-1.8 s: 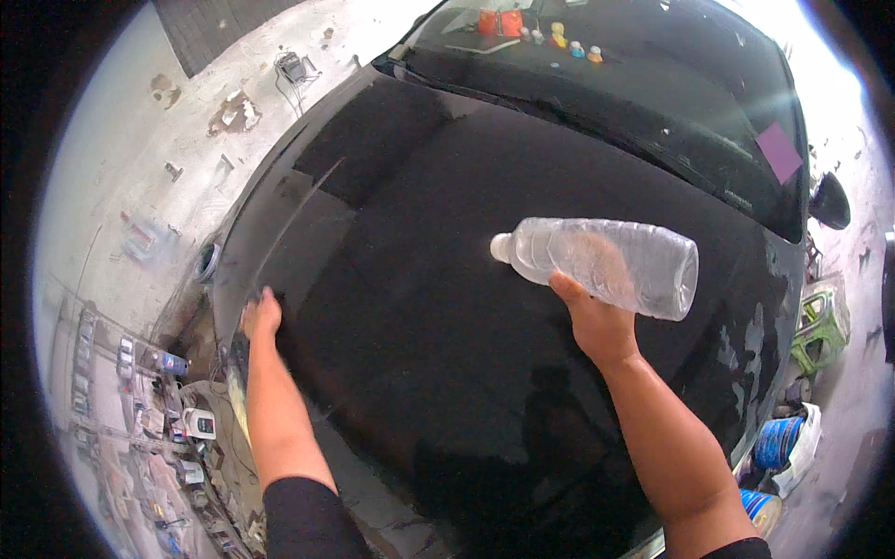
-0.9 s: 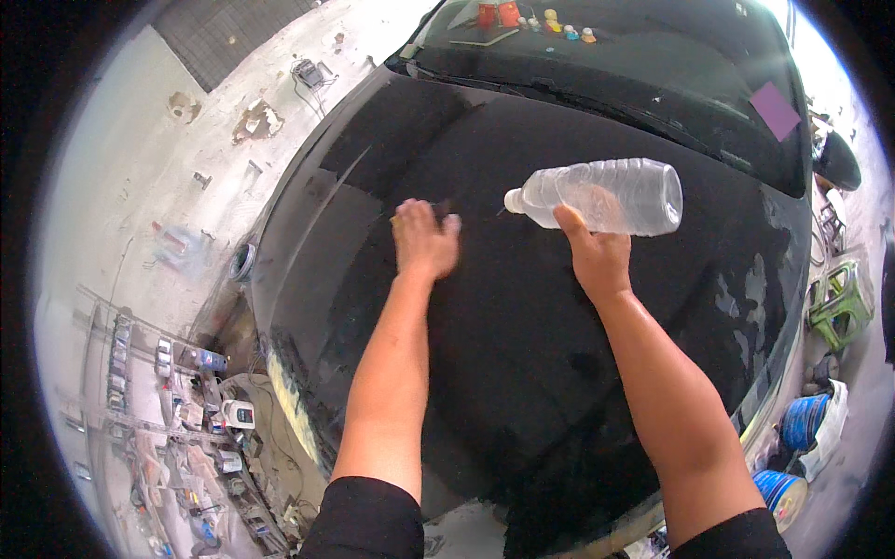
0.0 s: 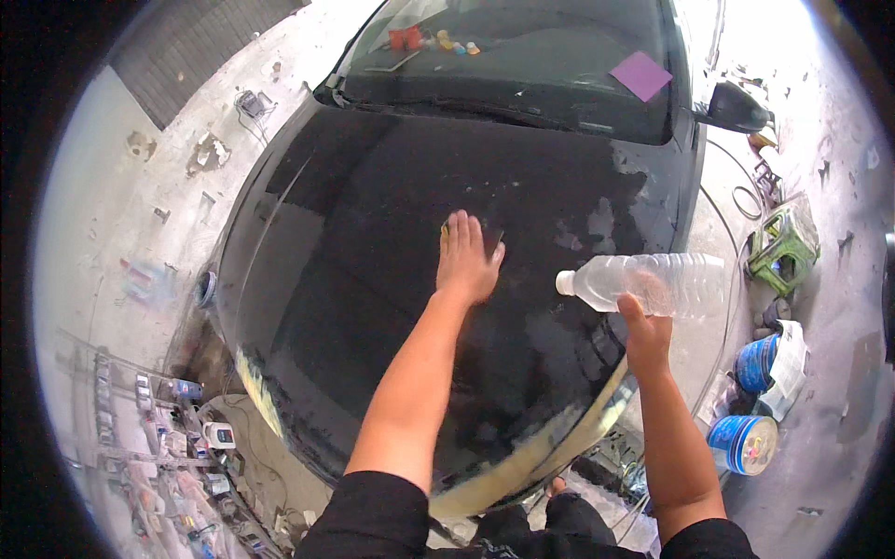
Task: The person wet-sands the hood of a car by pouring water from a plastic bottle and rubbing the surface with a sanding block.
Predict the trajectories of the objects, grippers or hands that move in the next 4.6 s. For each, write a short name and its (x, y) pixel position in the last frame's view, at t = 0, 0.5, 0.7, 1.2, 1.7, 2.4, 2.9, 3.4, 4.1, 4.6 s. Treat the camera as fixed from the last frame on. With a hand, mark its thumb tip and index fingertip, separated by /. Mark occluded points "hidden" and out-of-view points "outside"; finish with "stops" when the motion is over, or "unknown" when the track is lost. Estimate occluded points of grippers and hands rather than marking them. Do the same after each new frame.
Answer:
clear plastic water bottle: (645, 285) (675, 319) (680, 322) (688, 276) (700, 154) (693, 125) (681, 109) (672, 105) (678, 102) (681, 104)
dark sanding block with yellow edge: (468, 245) (476, 323) (509, 319) (456, 395) (588, 181) (617, 196) (597, 165) (601, 171) (586, 189) (581, 185)
left hand: (498, 245)/(467, 216) (512, 332)/(481, 296) (541, 325)/(511, 285) (484, 400)/(450, 365) (615, 192)/(582, 162) (639, 196)/(605, 173) (618, 164)/(582, 150) (616, 165)/(582, 157) (608, 178)/(572, 167) (604, 179)/(570, 165)
right hand: (620, 298)/(630, 278) (652, 335)/(659, 312) (654, 340)/(662, 314) (666, 295)/(670, 271) (688, 169)/(683, 153) (685, 139)/(678, 124) (680, 125)/(669, 112) (677, 124)/(664, 113) (678, 120)/(667, 106) (679, 121)/(669, 106)

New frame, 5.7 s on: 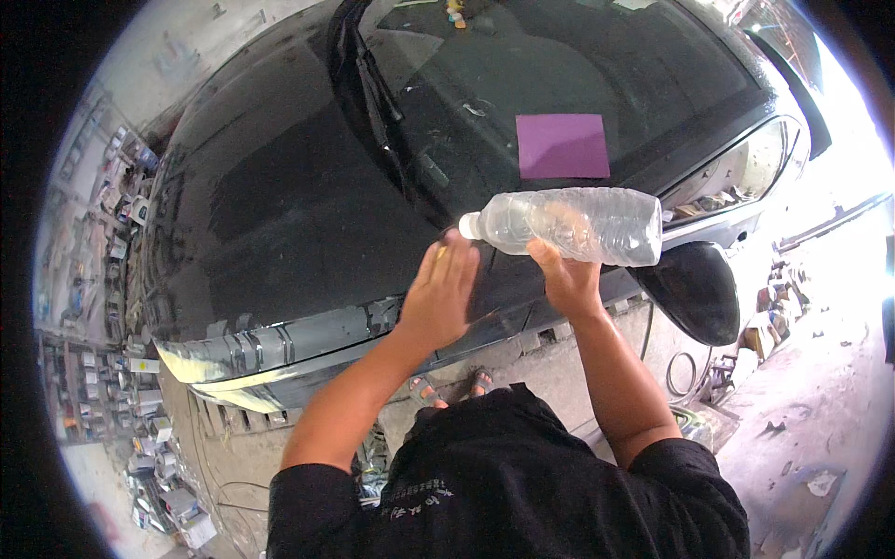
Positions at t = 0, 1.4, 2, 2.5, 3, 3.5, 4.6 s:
clear plastic water bottle: (565, 226) (603, 244) (605, 248) (604, 249) (587, 243) (565, 240) (570, 219)
dark sanding block with yellow edge: (450, 274) (458, 259) (461, 255) (456, 266) (417, 286) (339, 302) (396, 249)
left hand: (460, 310)/(465, 253) (453, 288)/(484, 252) (463, 277)/(487, 245) (454, 289)/(475, 258) (422, 304)/(439, 267) (370, 304)/(341, 265) (426, 247)/(380, 222)
right hand: (527, 245)/(544, 217) (567, 260)/(583, 231) (566, 264)/(585, 235) (564, 264)/(580, 235) (548, 263)/(563, 233) (530, 262)/(542, 229) (533, 243)/(543, 211)

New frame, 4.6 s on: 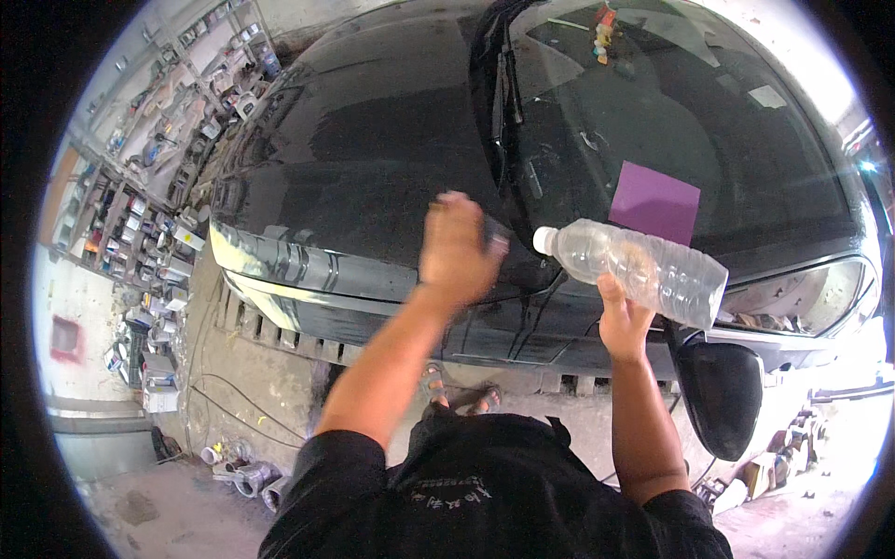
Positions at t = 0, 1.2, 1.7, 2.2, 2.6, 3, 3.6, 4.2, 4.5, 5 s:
clear plastic water bottle: (635, 268) (620, 259) (583, 229) (560, 209) (567, 205) (567, 209) (553, 198) (573, 222) (590, 225) (568, 212)
dark sanding block with yellow edge: (467, 235) (361, 217) (335, 194) (365, 198) (458, 211) (405, 171) (441, 156) (442, 136) (467, 236) (449, 239)
left hand: (495, 245)/(463, 205) (410, 214)/(378, 190) (375, 190)/(344, 174) (401, 200)/(373, 173) (469, 218)/(446, 175) (421, 170)/(390, 148) (450, 160)/(430, 132) (466, 142)/(445, 117) (482, 260)/(480, 208) (463, 248)/(442, 201)
right hand: (593, 276)/(613, 251) (585, 267)/(602, 239) (545, 233)/(565, 208) (518, 217)/(543, 190) (527, 216)/(551, 190) (530, 216)/(553, 192) (509, 204)/(547, 189) (537, 223)/(568, 207) (549, 227)/(575, 208) (534, 224)/(555, 196)

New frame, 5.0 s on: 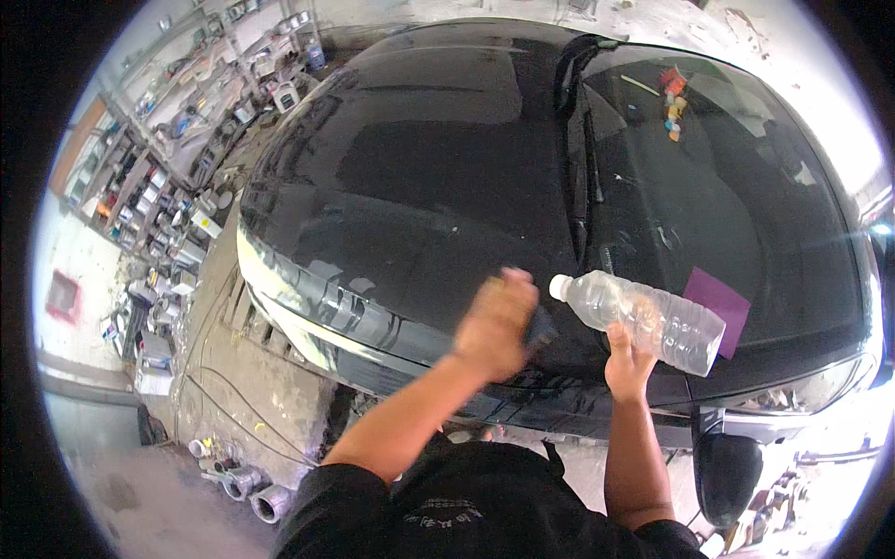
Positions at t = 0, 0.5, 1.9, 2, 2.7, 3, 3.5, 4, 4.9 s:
clear plastic water bottle: (642, 320) (644, 323) (623, 307) (621, 308) (663, 338) (669, 352) (648, 401) (616, 486) (607, 485)
dark sanding block with yellow edge: (515, 316) (483, 314) (514, 324) (515, 334) (454, 330) (511, 346) (442, 352) (519, 373) (544, 362)
left hand: (526, 326)/(513, 276) (498, 317)/(473, 273) (462, 301)/(425, 265) (497, 331)/(474, 290) (472, 343)/(461, 294) (523, 362)/(510, 310) (440, 371)/(479, 353) (502, 382)/(544, 376) (522, 397)/(571, 367)
right hand: (610, 327)/(631, 299) (615, 332)/(633, 304) (594, 328)/(610, 294) (591, 324)/(608, 289) (633, 349)/(651, 315) (642, 361)/(658, 331) (615, 399)/(640, 378) (585, 470)/(617, 462) (573, 469)/(605, 465)

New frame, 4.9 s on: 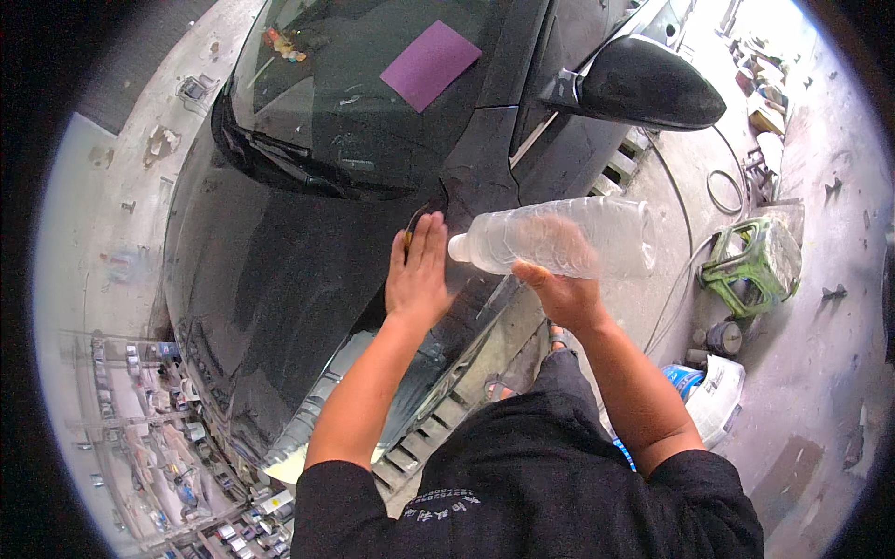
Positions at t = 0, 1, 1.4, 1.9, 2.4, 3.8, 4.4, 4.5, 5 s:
clear plastic water bottle: (557, 238) (502, 233) (443, 189) (397, 169) (384, 154) (334, 201) (295, 278) (286, 289) (299, 291)
dark sanding block with yellow edge: (424, 253) (385, 374) (397, 350) (389, 327) (424, 267) (375, 309) (301, 417) (336, 374) (336, 399)
left hand: (458, 285)/(437, 228) (418, 373)/(371, 347) (416, 328)/(367, 345) (384, 297)/(358, 340) (423, 235)/(391, 286) (364, 272)/(346, 331) (291, 394)/(292, 430) (326, 348)/(316, 392) (329, 373)/(319, 409)
right hand: (512, 271)/(531, 232) (471, 270)/(471, 229) (437, 233)/(421, 203) (405, 213)/(381, 187) (396, 190)/(369, 168) (351, 246)/(323, 219) (317, 316)/(290, 294) (309, 324)/(283, 302) (322, 328)/(293, 306)

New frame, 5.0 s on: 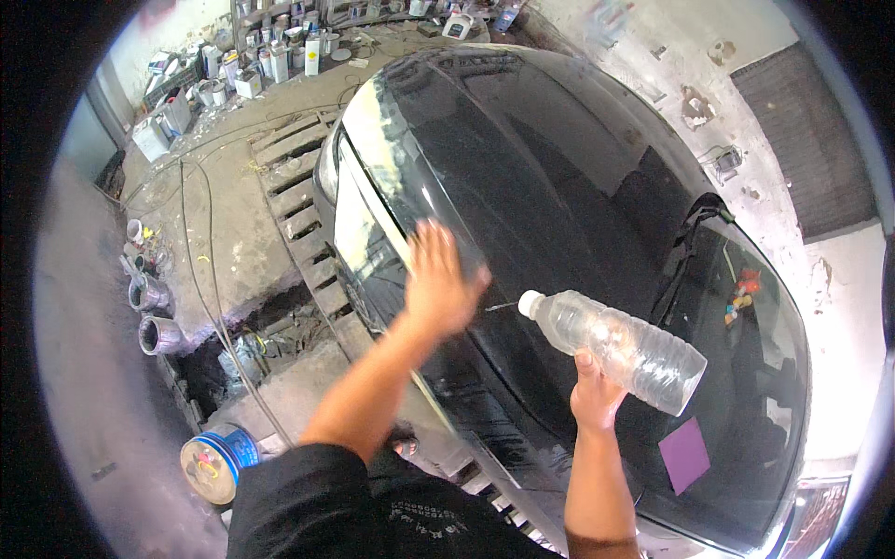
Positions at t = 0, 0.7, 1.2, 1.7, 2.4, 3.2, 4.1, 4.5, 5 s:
clear plastic water bottle: (615, 348) (621, 354) (616, 358) (629, 395) (591, 267) (589, 280) (586, 319) (595, 328) (597, 314)
dark sanding block with yellow edge: (446, 260) (477, 334) (481, 334) (486, 313) (404, 128) (444, 220) (441, 266) (408, 221) (413, 146)
left hand: (480, 270)/(440, 229) (503, 337)/(472, 285) (508, 337)/(476, 289) (514, 313)/(476, 275) (429, 121)/(395, 113) (479, 225)/(434, 189) (462, 276)/(433, 233) (443, 233)/(410, 196) (444, 150)/(404, 129)
right hand: (570, 347)/(599, 321) (583, 358)/(604, 331) (580, 362)/(599, 335) (593, 397)/(611, 371) (552, 270)/(583, 250) (547, 282)/(577, 261) (547, 319)/(574, 295) (555, 328)/(582, 306) (559, 313)/(587, 293)

